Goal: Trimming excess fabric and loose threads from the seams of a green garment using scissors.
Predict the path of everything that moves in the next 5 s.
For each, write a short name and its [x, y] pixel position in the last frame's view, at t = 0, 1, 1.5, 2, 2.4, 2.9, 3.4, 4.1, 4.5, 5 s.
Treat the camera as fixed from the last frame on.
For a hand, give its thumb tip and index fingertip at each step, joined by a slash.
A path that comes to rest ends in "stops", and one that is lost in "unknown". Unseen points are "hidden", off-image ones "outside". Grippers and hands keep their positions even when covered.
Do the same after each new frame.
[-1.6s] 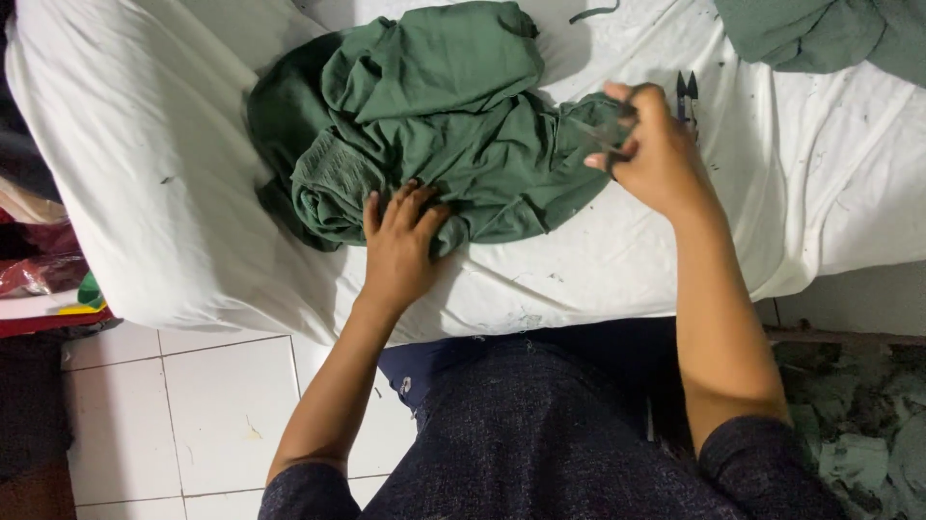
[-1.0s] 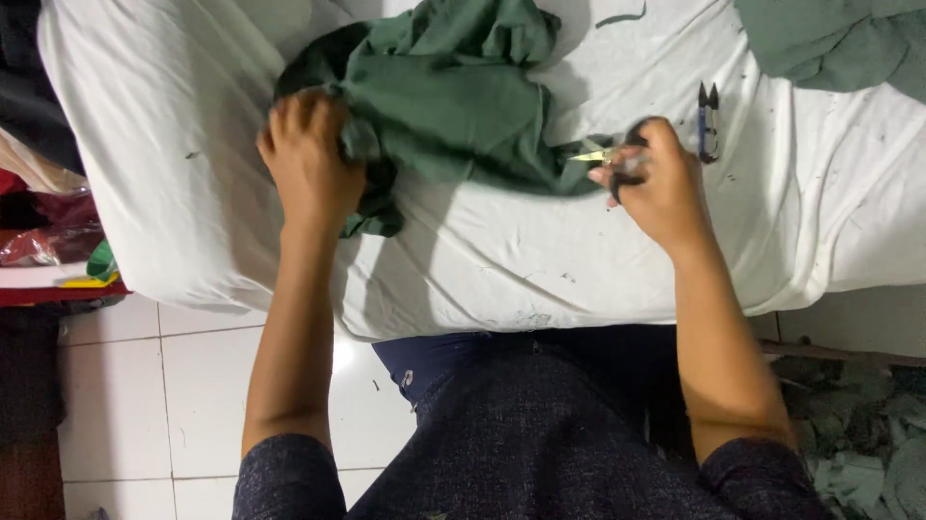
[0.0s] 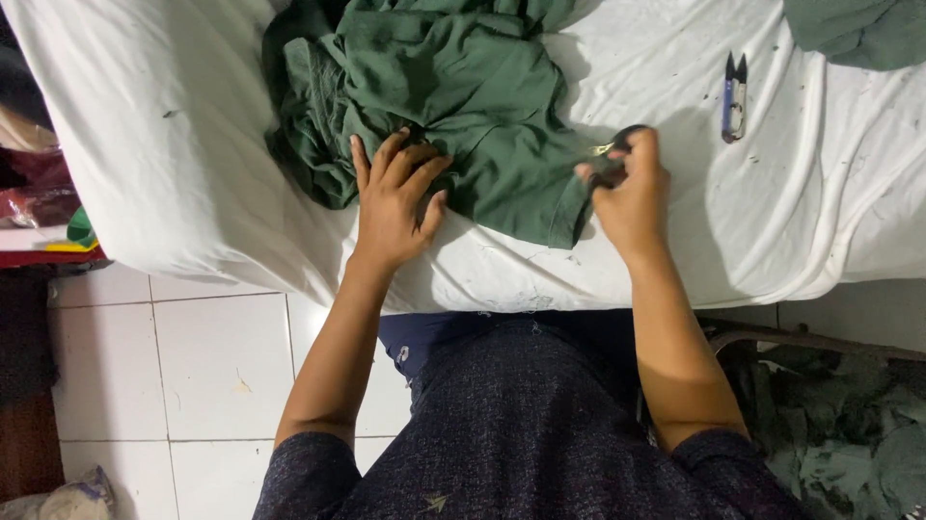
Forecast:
green garment: [431, 104] [427, 113] [429, 99] [429, 103] [435, 99] [433, 96] [432, 97] [432, 101] [446, 126] [425, 115]
black-handled scissors: [612, 152] [591, 156] [598, 144] [625, 145] [520, 21] [580, 14] [632, 241] [556, 254] [686, 191] [641, 179]
left hand: [445, 191]/[449, 159] [423, 243]/[420, 255] [454, 215]/[450, 177] [436, 190]/[437, 186] [480, 172]/[483, 161] [475, 169]/[482, 159] [480, 168]/[480, 165] [386, 189]/[400, 174] [359, 146]/[355, 153] [433, 181]/[433, 160]
right hand: [583, 170]/[622, 146] [559, 174]/[605, 133] [584, 156]/[621, 141] [586, 151]/[620, 128] [506, 50]/[540, 33] [562, 46]/[581, 22] [604, 243]/[600, 222] [567, 239]/[564, 235] [626, 177]/[646, 172] [604, 183]/[648, 161]

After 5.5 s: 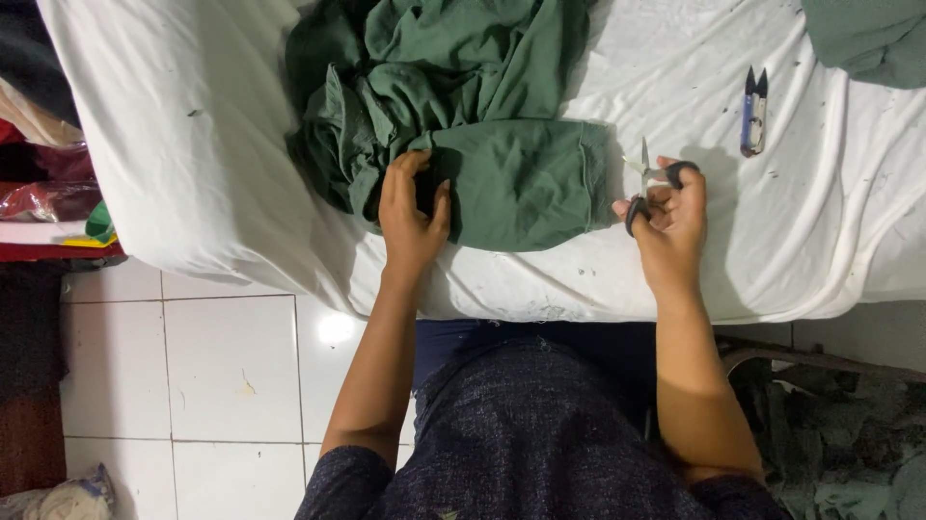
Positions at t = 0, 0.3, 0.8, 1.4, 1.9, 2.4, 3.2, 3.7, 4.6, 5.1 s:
green garment: [446, 116] [444, 112] [448, 105] [452, 105] [449, 109] [448, 107] [448, 113] [445, 119] [449, 105] [454, 99]
black-handled scissors: [650, 182] [651, 204] [663, 204] [657, 202] [606, 233] [590, 232] [643, 229] [646, 249] [690, 184] [628, 66]
left hand: [440, 178]/[428, 151] [445, 168]/[438, 155] [431, 160]/[432, 168] [456, 216]/[457, 221] [565, 236]/[563, 210] [560, 227]/[559, 201] [590, 216]/[585, 214] [558, 216]/[554, 222] [542, 242]/[548, 224] [372, 145]/[374, 140]
right hand: [614, 200]/[664, 163] [618, 200]/[649, 181] [623, 200]/[655, 194] [621, 201]/[667, 191] [599, 219]/[613, 216] [591, 222]/[608, 219] [614, 229]/[655, 224] [603, 256]/[642, 218] [653, 184]/[697, 180] [625, 97]/[651, 49]

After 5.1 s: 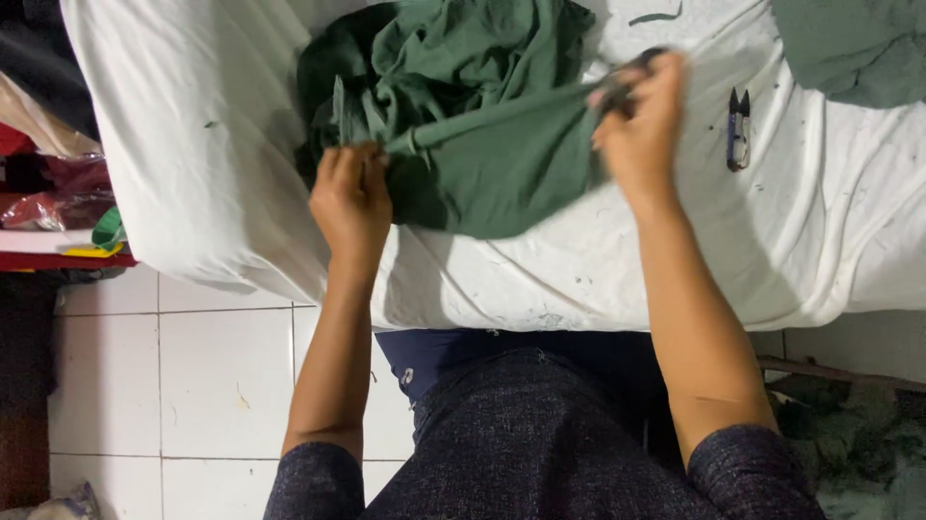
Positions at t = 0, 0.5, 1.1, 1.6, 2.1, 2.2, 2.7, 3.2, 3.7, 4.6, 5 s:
green garment: [456, 116] [456, 152] [467, 84] [490, 93] [494, 136] [495, 143] [493, 149] [491, 156] [493, 155] [491, 164] [493, 156]
black-handled scissors: [619, 87] [696, 199] [683, 59] [502, 164] [656, 143] [647, 159] [554, 198] [547, 255] [666, 272] [622, 251] [540, 261]
left hand: [377, 158]/[380, 154] [434, 220]/[422, 204] [366, 139]/[356, 158] [384, 183]/[322, 140] [427, 238]/[411, 243] [439, 254]/[426, 255] [496, 239]/[482, 203] [483, 219]/[483, 215] [482, 228]/[481, 225] [467, 299]/[458, 269] [422, 232]/[418, 220]
right hand: [618, 116]/[641, 71] [661, 200]/[702, 188] [671, 107]/[702, 55] [526, 181]/[523, 148] [632, 148]/[674, 136] [622, 159]/[664, 145] [542, 200]/[564, 186] [543, 255]/[552, 242] [610, 255]/[642, 247] [573, 238]/[606, 237] [531, 247]/[543, 233]

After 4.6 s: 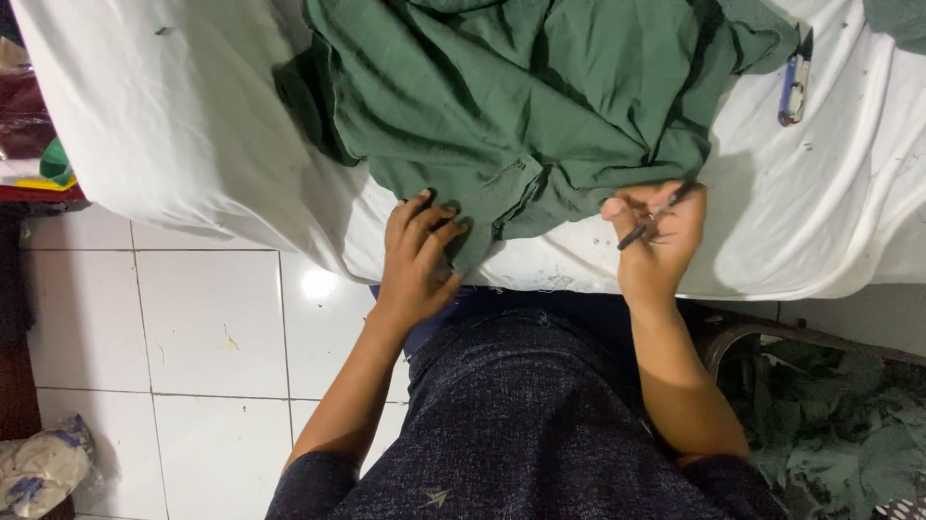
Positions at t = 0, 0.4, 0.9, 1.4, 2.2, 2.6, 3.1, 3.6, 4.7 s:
black-handled scissors: [655, 215] [558, 220] [602, 182] [533, 209] [597, 184] [546, 225] [587, 172] [532, 210] [552, 163]
left hand: [474, 259]/[467, 226] [428, 182]/[424, 167] [454, 162]/[445, 152] [443, 133]/[424, 121] [474, 179]/[480, 164] [497, 160]/[501, 161] [507, 182]/[504, 158] [496, 171]/[499, 149] [440, 126]/[425, 107]
right hand: [600, 197]/[638, 199] [548, 204]/[565, 189] [599, 192]/[615, 170] [543, 200]/[540, 191] [559, 170]/[588, 164] [530, 205]/[541, 195] [565, 174]/[583, 166] [536, 192]/[536, 190] [544, 174]/[571, 152]

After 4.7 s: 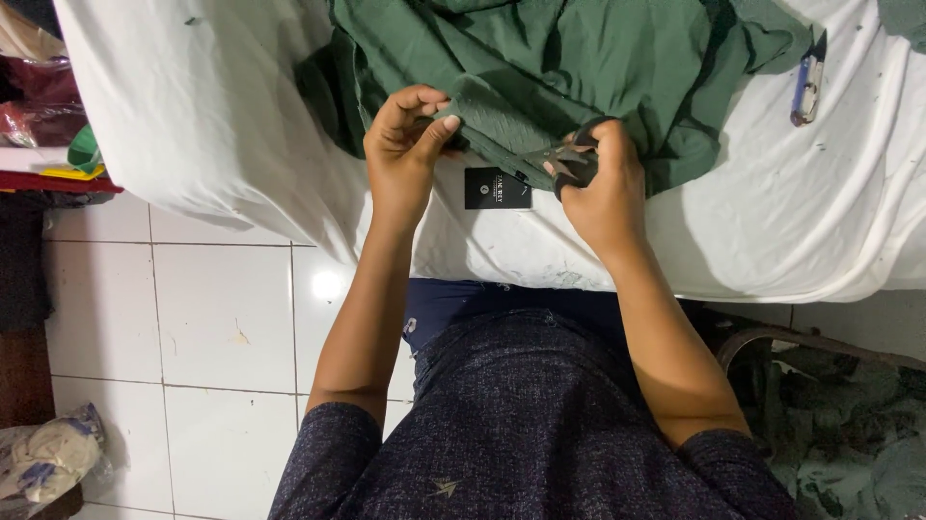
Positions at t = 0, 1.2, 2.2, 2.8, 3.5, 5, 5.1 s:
green garment: [528, 84] [530, 96] [525, 85] [529, 92] [537, 83] [540, 74] [559, 64]
black-handled scissors: [564, 156] [645, 172] [642, 169] [634, 175] [624, 76] [536, 202] [614, 170]
left hand: [454, 116]/[440, 97] [471, 204]/[476, 186] [529, 204]/[515, 154] [537, 224]/[553, 186] [545, 166]/[546, 147] [377, 99]/[348, 81] [356, 86]/[323, 71]
right hand: [555, 168]/[583, 145] [604, 184]/[653, 129] [581, 168]/[625, 117] [591, 168]/[622, 148] [597, 93]/[627, 82] [554, 191]/[547, 176] [617, 161]/[613, 141]

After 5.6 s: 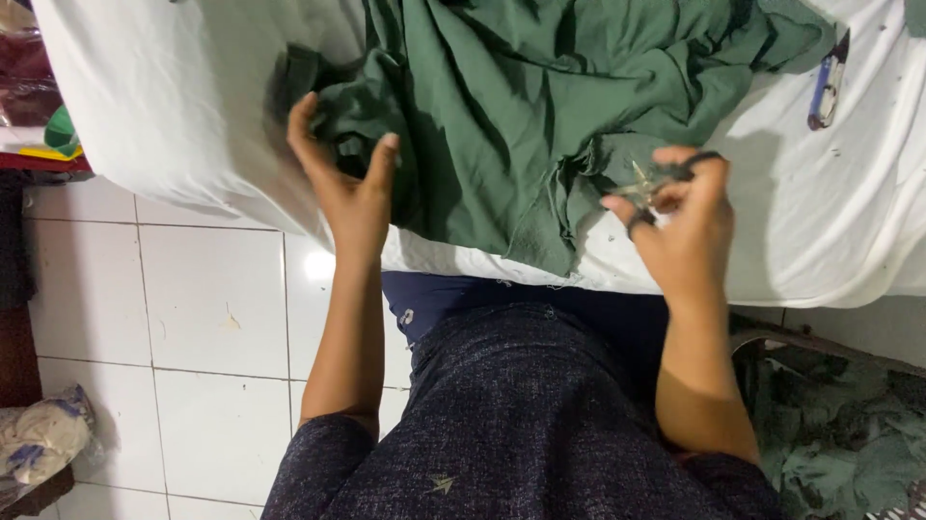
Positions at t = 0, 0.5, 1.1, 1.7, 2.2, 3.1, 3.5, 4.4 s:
green garment: [528, 116] [537, 101] [533, 108] [530, 106] [531, 106] [543, 103] [565, 97] [572, 110]
black-handled scissors: [651, 188] [750, 103] [613, 240] [505, 159] [530, 179] [545, 253] [702, 180] [550, 232]
left hand: [389, 137]/[316, 100] [386, 145]/[350, 102] [479, 203]/[467, 208] [468, 201]/[469, 196] [472, 182]/[474, 169] [429, 168]/[424, 142] [400, 154]/[351, 109] [362, 164]/[361, 158]
right hand: [606, 205]/[665, 167] [735, 126]/[774, 94] [600, 238]/[613, 222] [521, 158]/[535, 142] [530, 177]/[546, 161] [548, 240]/[560, 225] [723, 187]/[719, 148] [546, 213]/[559, 191]

